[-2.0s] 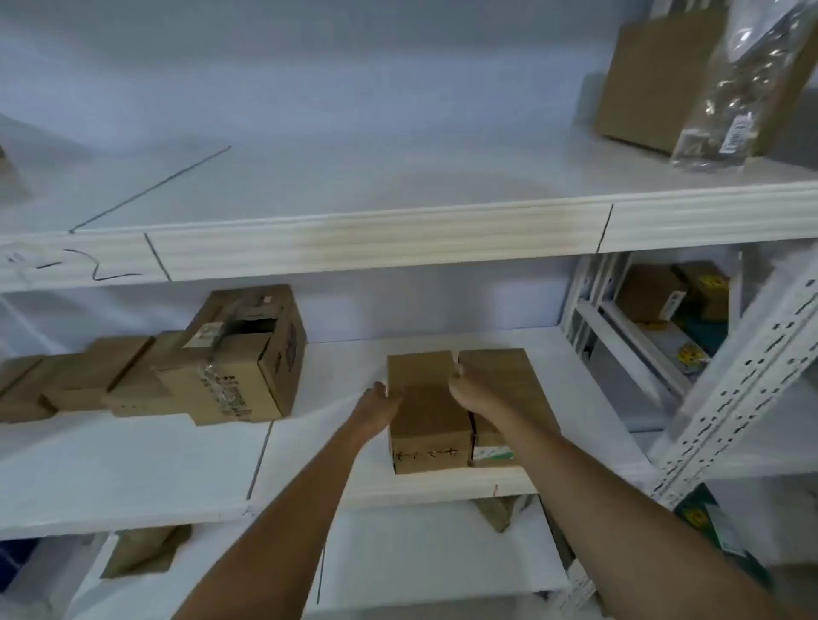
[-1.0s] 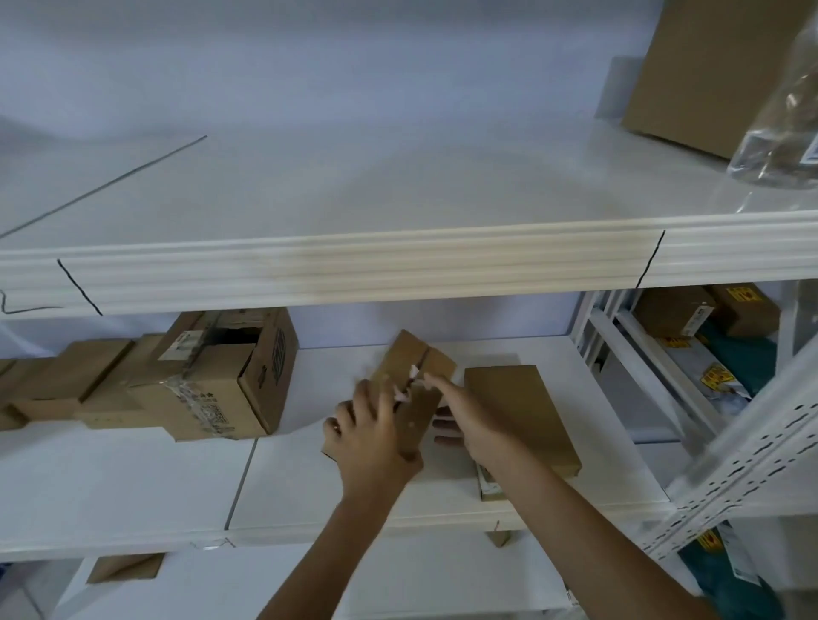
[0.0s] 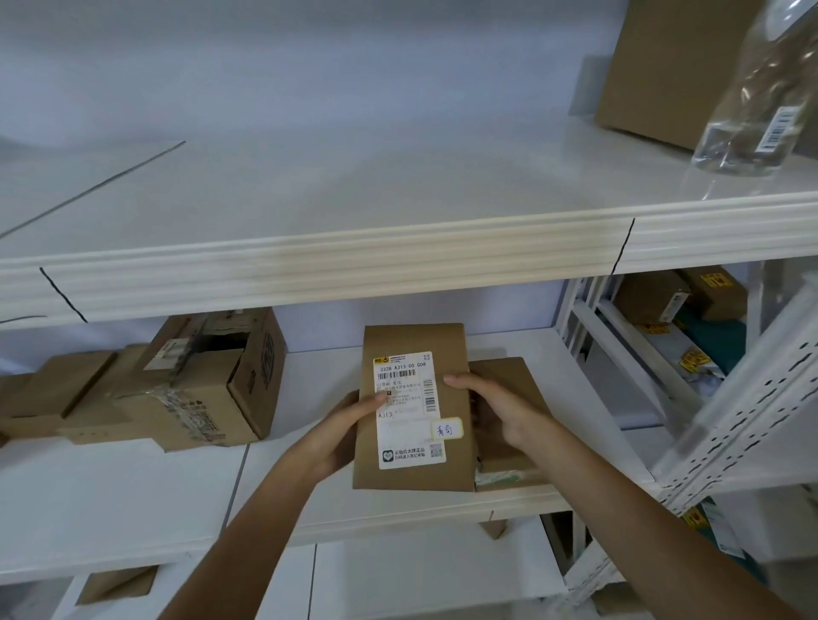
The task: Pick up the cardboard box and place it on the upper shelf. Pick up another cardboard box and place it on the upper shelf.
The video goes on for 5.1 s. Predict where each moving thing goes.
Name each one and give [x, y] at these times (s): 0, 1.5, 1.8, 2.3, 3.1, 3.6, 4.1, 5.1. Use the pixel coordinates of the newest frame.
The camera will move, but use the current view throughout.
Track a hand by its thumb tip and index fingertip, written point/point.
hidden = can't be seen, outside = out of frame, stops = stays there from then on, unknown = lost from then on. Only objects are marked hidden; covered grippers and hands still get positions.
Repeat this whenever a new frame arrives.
brown cardboard box with shipping label: [414, 407] [363, 435] [202, 535] outside outside outside outside outside
left hand: [394, 399]/[392, 391] [306, 453]/[318, 433] [39, 617]/[112, 541] outside outside outside outside [200, 519]/[236, 475]
right hand: [439, 384]/[439, 382] [382, 443]/[394, 404] [171, 583]/[230, 502] outside outside outside outside [353, 522]/[383, 471]

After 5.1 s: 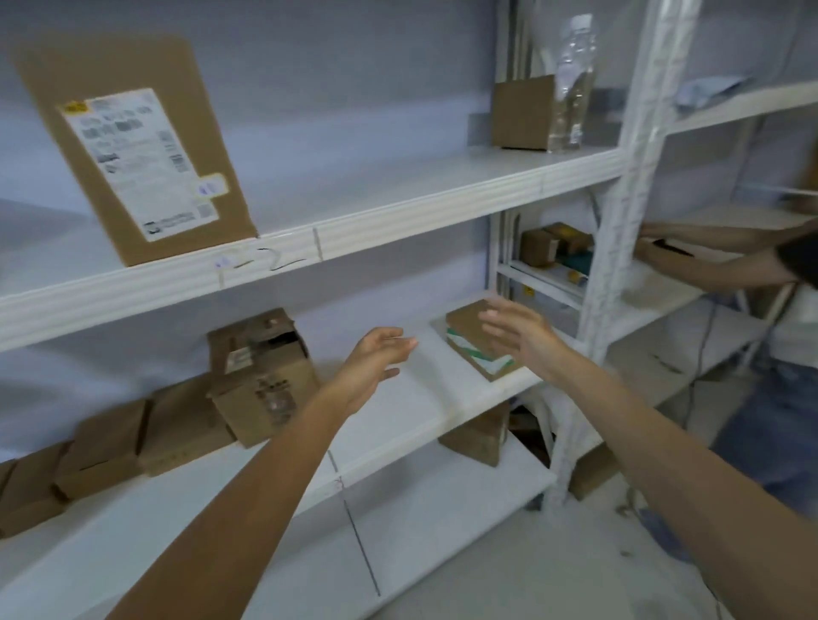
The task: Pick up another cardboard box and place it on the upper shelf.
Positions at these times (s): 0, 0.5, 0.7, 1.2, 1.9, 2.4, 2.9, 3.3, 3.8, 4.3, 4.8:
cardboard box with green-striped tape: [481, 340] [481, 340] [481, 340] [488, 343] [478, 338] [452, 314] [455, 311] [468, 312] [464, 316] [459, 319] [429, 346]
left hand: [413, 341]/[407, 334] [498, 341]/[479, 347] [497, 334]/[479, 344] [485, 325]/[465, 346] [493, 323]/[461, 336] [493, 336]/[469, 303] [517, 313]/[487, 289] [478, 299]/[455, 315] [475, 309]/[455, 317] [476, 309]/[451, 320] [459, 342]/[423, 350]
right hand: [484, 315]/[481, 302] [538, 318]/[535, 308] [526, 315]/[527, 305] [500, 316]/[504, 305] [501, 318]/[496, 311] [483, 279]/[481, 299] [480, 286]/[479, 303] [504, 285]/[491, 296] [499, 293]/[489, 298] [494, 295]/[482, 299] [476, 317]/[454, 318]

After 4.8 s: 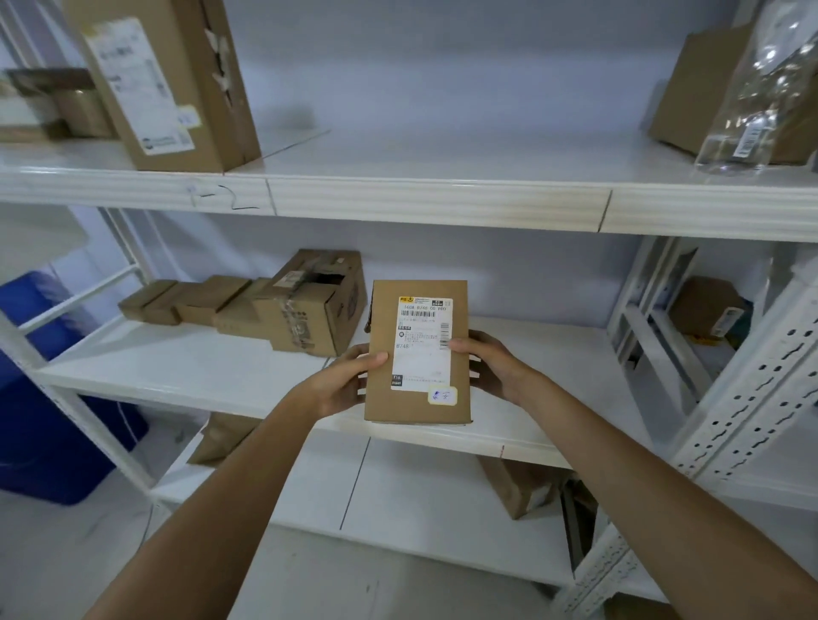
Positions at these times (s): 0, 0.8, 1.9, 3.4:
cardboard box with green-striped tape: [418, 350] [50, 355] outside outside
left hand: [392, 359]/[389, 349] outside/[46, 348] outside outside
right hand: [443, 344]/[446, 335] [76, 352]/[101, 335] outside outside/[18, 66]

